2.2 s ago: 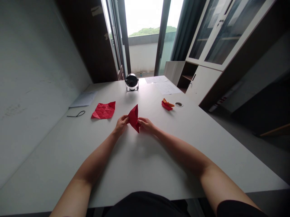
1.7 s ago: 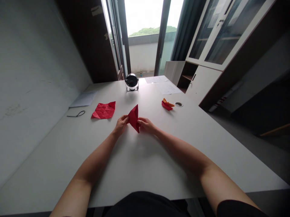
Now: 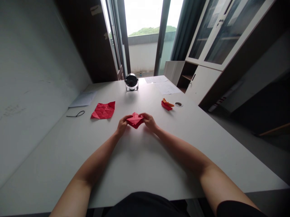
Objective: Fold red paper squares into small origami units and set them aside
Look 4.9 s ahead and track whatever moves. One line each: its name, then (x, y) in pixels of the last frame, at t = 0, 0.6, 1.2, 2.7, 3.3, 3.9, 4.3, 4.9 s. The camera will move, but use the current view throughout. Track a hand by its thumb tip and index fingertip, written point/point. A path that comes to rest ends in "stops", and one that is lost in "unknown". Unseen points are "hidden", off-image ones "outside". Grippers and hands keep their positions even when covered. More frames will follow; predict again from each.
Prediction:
folded red origami paper: (135, 121) (135, 122) (135, 125) (138, 127) (138, 125) (139, 124) (139, 123) (140, 127)
left hand: (130, 121)/(133, 117) (128, 122)/(132, 120) (129, 123)/(134, 123) (133, 126)/(137, 121) (134, 127)/(136, 121) (134, 126)/(137, 124) (134, 126)/(135, 118) (133, 122)/(134, 125)
right hand: (143, 120)/(139, 117) (143, 122)/(139, 121) (140, 124)/(138, 124) (139, 122)/(140, 121) (142, 121)/(143, 119) (142, 119)/(144, 120) (143, 117)/(143, 119) (141, 118)/(141, 119)

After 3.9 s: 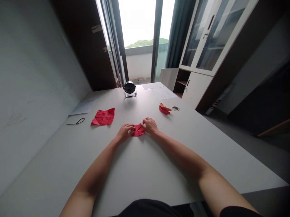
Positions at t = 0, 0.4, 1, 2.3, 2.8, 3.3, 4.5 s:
folded red origami paper: (138, 130) (138, 129) (139, 132) (134, 123) (136, 124) (133, 128) (133, 130)
left hand: (134, 132)/(136, 130) (133, 131)/(134, 124) (132, 127)/(133, 131) (129, 124)/(130, 124) (132, 126)/(132, 127) (130, 125)/(133, 125) (132, 126)/(132, 127)
right hand: (141, 124)/(143, 125) (142, 123)/(142, 124) (140, 123)/(140, 125) (138, 125)/(138, 122) (140, 122)/(138, 123) (137, 125)/(139, 127) (138, 125)/(140, 127)

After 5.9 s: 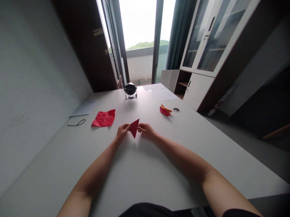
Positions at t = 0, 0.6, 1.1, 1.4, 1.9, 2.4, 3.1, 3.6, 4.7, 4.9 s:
right hand: (137, 128)/(139, 130) (137, 127)/(138, 130) (138, 126)/(138, 129) (138, 128)/(137, 128) (138, 128)/(138, 128) (139, 131)/(136, 128) (138, 129)/(138, 129) (139, 125)/(140, 128) (140, 124)/(138, 124) (138, 125)/(139, 127)

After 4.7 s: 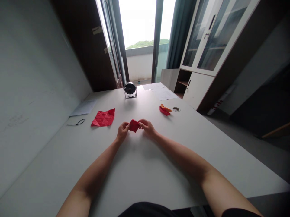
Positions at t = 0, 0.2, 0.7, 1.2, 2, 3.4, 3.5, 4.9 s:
folded red origami paper: (134, 126) (134, 126) (135, 129) (135, 131) (136, 133) (137, 130) (137, 130) (134, 122)
left hand: (130, 125)/(130, 126) (131, 125)/(130, 125) (132, 127)/(134, 125) (133, 127)/(134, 125) (134, 128)/(135, 129) (134, 128)/(134, 129) (134, 128)/(134, 129) (131, 125)/(131, 125)

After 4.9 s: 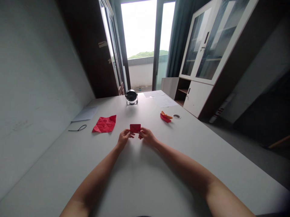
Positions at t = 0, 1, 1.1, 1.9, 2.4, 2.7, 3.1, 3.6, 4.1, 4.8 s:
folded red origami paper: (135, 128) (136, 131) (136, 131) (133, 135) (134, 132) (135, 132) (135, 132) (137, 133) stops

